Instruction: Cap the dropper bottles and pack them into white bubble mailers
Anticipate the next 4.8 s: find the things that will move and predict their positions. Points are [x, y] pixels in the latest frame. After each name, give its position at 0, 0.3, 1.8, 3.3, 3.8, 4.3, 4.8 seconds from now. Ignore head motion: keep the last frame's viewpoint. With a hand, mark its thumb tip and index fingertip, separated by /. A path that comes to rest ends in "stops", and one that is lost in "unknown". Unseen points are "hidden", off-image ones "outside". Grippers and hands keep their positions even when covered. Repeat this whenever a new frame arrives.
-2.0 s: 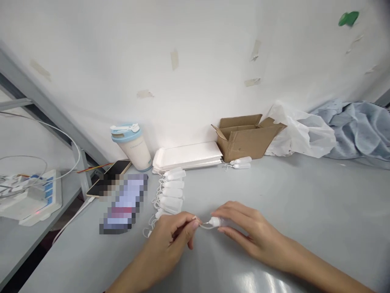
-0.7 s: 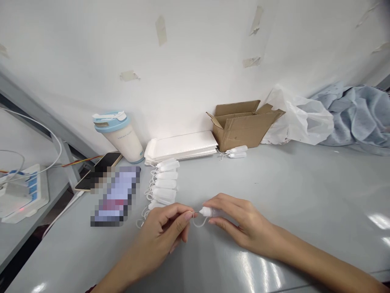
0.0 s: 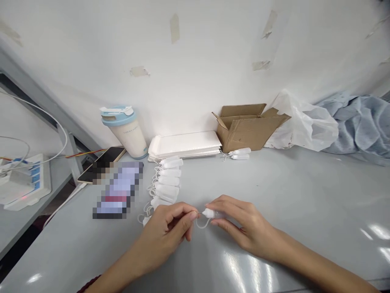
small translucent dropper bottle: [215, 214] [215, 221] [165, 198] hidden hidden hidden hidden
small translucent dropper bottle: [241, 152] [241, 152] [241, 152] [244, 159] [254, 156] [217, 197] [216, 211]
left hand: [198, 213]/[197, 233] [200, 220]/[200, 241] [150, 184]/[137, 203] [164, 192]/[168, 189] [173, 194]/[176, 192] [197, 208]/[203, 205] [192, 198]/[195, 213]
right hand: [216, 221]/[204, 211] [217, 226]/[204, 218] [245, 162]/[241, 153] [246, 159]/[238, 157] [249, 155]/[244, 154] [215, 199]/[204, 192] [214, 216]/[204, 204]

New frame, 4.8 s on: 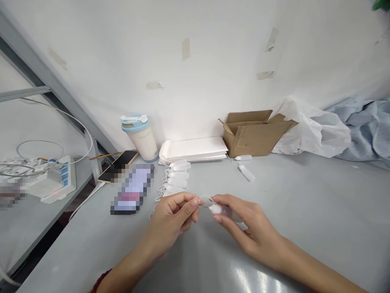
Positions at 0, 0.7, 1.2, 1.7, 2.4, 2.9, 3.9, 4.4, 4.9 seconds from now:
small translucent dropper bottle: [221, 210] [219, 210] [219, 218] [217, 215] [177, 180] hidden hidden hidden hidden
small translucent dropper bottle: [246, 173] [246, 173] [246, 173] [246, 173] [246, 172] [231, 185] [223, 206] [223, 208] [222, 210]
left hand: [200, 197]/[202, 211] [203, 201]/[201, 218] [205, 210]/[204, 229] [201, 206]/[201, 223] [164, 167]/[162, 161] [186, 197]/[190, 186] [201, 202]/[200, 217] [202, 202]/[201, 218] [202, 203]/[200, 220]
right hand: [219, 215]/[210, 203] [216, 219]/[204, 208] [215, 223]/[202, 216] [217, 220]/[206, 210] [244, 177]/[241, 168] [231, 184]/[230, 187] [222, 204]/[218, 207] [221, 207]/[217, 210] [221, 207]/[216, 211]

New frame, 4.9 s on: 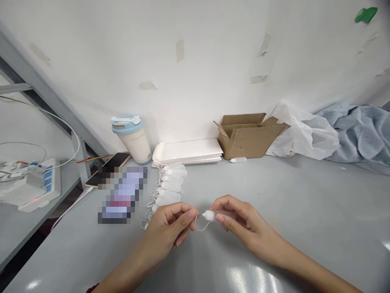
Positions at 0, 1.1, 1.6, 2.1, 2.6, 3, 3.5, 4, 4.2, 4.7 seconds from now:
small translucent dropper bottle: [216, 216] [215, 225] [216, 212] [214, 217] [171, 188] hidden hidden hidden hidden hidden
small translucent dropper bottle: [239, 160] [239, 160] [239, 160] [239, 160] [239, 160] [239, 164] [235, 176] [215, 208] [215, 212] [216, 211]
left hand: [196, 209]/[194, 228] [197, 222]/[200, 236] [198, 220]/[200, 211] [194, 211]/[194, 223] [159, 178]/[159, 182] [155, 176]/[157, 178] [168, 198]/[172, 195] [190, 226]/[196, 220] [191, 225]/[195, 230] [193, 224]/[197, 225]
right hand: [216, 214]/[211, 217] [220, 223]/[213, 221] [220, 216]/[212, 211] [218, 219]/[212, 214] [237, 172]/[232, 162] [239, 168]/[235, 162] [233, 176]/[230, 175] [216, 210]/[211, 206] [216, 216]/[209, 212] [217, 216]/[211, 213]

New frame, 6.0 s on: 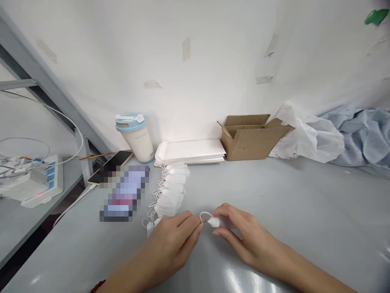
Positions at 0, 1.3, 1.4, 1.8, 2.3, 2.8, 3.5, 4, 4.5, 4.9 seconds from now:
small translucent dropper bottle: [221, 222] [222, 224] [221, 225] [220, 224] [219, 230] [220, 231] [218, 234] [219, 224] [217, 234] [187, 193]
left hand: [196, 226]/[201, 235] [196, 229]/[199, 237] [196, 229]/[200, 237] [197, 230]/[198, 241] [199, 235]/[197, 250] [200, 237]/[198, 251] [201, 234]/[197, 253] [200, 228]/[202, 234] [200, 229]/[193, 249] [169, 194]/[165, 212]
right hand: [218, 229]/[211, 219] [220, 229]/[213, 225] [220, 229]/[213, 225] [219, 230]/[213, 227] [218, 234]/[213, 234] [218, 237]/[212, 235] [217, 238]/[209, 234] [216, 231]/[208, 225] [216, 239]/[206, 232] [217, 222]/[212, 200]

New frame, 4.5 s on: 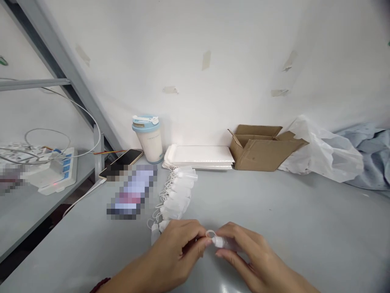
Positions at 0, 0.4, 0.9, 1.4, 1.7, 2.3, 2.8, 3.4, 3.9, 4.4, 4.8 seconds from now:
small translucent dropper bottle: [225, 243] [197, 197] [181, 186] hidden hidden hidden hidden hidden hidden [181, 198] [197, 215]
white bubble mailer: [199, 155] [199, 155] [199, 155] [196, 153] [197, 153] [216, 195] [252, 242] [250, 223] [254, 219] [257, 223] [256, 223]
left hand: [207, 236]/[199, 257] [180, 197]/[174, 214] [170, 182]/[168, 192] [179, 199]/[182, 204] [199, 245]/[206, 250] [159, 178]/[171, 191] [223, 251]/[211, 267] [206, 227]/[206, 244] [181, 213]/[176, 204] [174, 204]/[171, 202] [193, 216]/[192, 211]
right hand: [223, 249]/[215, 240] [224, 231]/[220, 208] [223, 173]/[219, 172] [217, 159]/[216, 161] [219, 155]/[219, 159] [264, 206]/[253, 209] [247, 264]/[220, 220] [245, 226]/[234, 209] [246, 224]/[230, 201] [244, 228]/[227, 205] [243, 231]/[226, 206]

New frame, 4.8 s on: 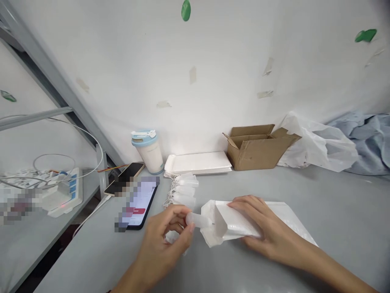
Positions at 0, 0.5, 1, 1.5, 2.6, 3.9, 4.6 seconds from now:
small translucent dropper bottle: hidden hidden [185, 204] [193, 213] hidden hidden hidden
white bubble mailer: [257, 223] [257, 224] [256, 223] [258, 218] [256, 231] [257, 217] [255, 225]
left hand: [195, 223]/[194, 218] [190, 216]/[198, 210] [183, 210]/[192, 197] [189, 214]/[192, 200] [215, 242]/[213, 242] [189, 214]/[185, 200] [200, 225]/[209, 228]
right hand: [248, 232]/[228, 209] [248, 233]/[229, 210] [249, 232]/[229, 208] [249, 226]/[233, 202] [249, 243]/[226, 218] [249, 226]/[231, 200] [250, 237]/[231, 208]

